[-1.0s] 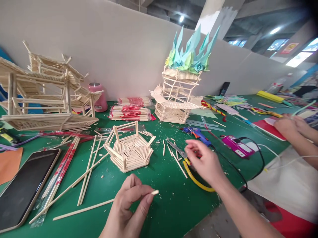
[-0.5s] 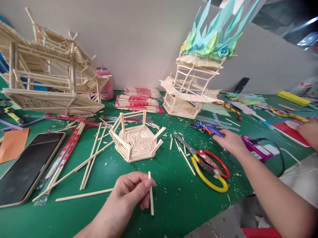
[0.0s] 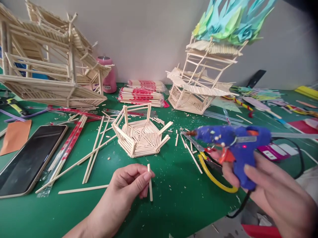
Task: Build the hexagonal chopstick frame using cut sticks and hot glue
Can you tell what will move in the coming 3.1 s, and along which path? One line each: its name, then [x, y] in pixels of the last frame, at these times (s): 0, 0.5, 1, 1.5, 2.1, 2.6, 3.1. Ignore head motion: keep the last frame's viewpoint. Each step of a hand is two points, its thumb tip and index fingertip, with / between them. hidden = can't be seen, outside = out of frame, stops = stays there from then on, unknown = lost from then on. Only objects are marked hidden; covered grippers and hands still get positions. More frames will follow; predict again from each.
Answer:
short cut wooden stick: [150, 182] [146, 167] stops
blue hot glue gun: [238, 144] [206, 163] [204, 162] [204, 162] [205, 163] [203, 161] [206, 163]
left hand: [154, 171]/[154, 182] [147, 173]/[150, 174] stops
right hand: [238, 163]/[231, 161] [215, 186]/[215, 199] [216, 189]/[219, 200] [215, 187]/[203, 164] [215, 188]/[202, 168] [213, 184]/[202, 163] [216, 184]/[207, 162]

